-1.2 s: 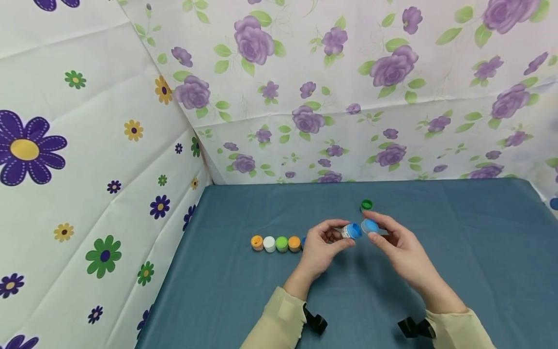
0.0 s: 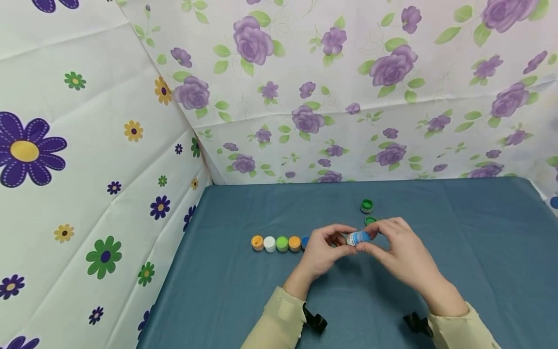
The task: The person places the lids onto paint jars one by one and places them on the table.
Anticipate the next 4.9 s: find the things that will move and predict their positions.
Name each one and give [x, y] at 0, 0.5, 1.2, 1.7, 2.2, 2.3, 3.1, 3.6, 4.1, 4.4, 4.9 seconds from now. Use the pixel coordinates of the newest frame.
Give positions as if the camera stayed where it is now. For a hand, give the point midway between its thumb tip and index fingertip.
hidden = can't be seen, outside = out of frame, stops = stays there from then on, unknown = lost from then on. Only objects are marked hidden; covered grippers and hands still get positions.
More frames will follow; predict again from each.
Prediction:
light blue paint jar: [354, 238] [359, 246] [355, 242] [351, 236] [353, 239] [353, 240] [352, 239] [352, 239] [350, 243] [329, 241] [319, 246]
light blue jar lid: [363, 238] [368, 246] [365, 240] [359, 236] [361, 239] [362, 239] [360, 237] [360, 237] [352, 241] [332, 238] [321, 243]
left hand: [351, 238] [356, 245] [354, 243] [348, 233] [347, 240] [349, 241] [349, 239] [351, 239] [352, 240] [334, 239] [320, 243]

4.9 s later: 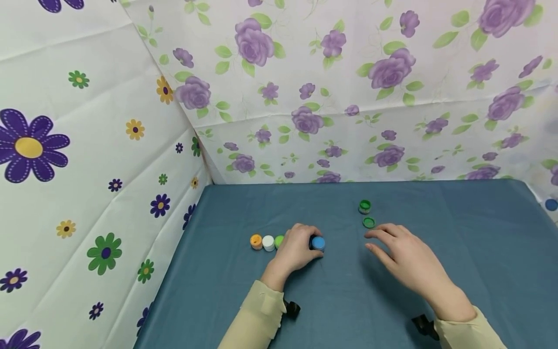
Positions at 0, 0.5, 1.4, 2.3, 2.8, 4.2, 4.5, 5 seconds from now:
dark green paint jar: [364, 207] [364, 207] [364, 207] [365, 205] [358, 199] [335, 231] [334, 231] [337, 235]
dark green jar lid: [369, 223] [369, 223] [369, 223] [369, 223] [369, 223] [370, 222] [352, 223] [343, 234]
left hand: [319, 243] [319, 244] [349, 204] [361, 202] [359, 199] [331, 231] stops
right hand: [360, 242] [362, 244] [369, 244] [374, 247] [373, 236] [355, 217] [345, 219] [337, 232]

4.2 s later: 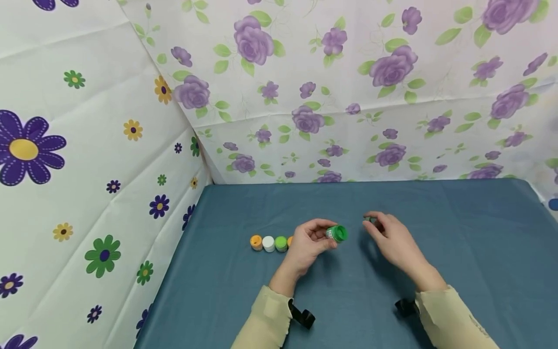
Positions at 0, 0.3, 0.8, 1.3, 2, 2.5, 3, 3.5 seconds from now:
dark green paint jar: [337, 233] [336, 233] [338, 236] [340, 244] [338, 241] [344, 247] [341, 242] [342, 240]
dark green jar lid: [372, 222] [354, 224] [344, 235] [348, 242] [346, 241] [352, 247] [348, 242] [348, 238]
left hand: [332, 232] [331, 232] [333, 235] [340, 241] [335, 238] [343, 244] [338, 239] [342, 239]
right hand: [357, 217] [347, 219] [338, 233] [345, 246] [339, 241] [349, 244] [343, 241] [342, 239]

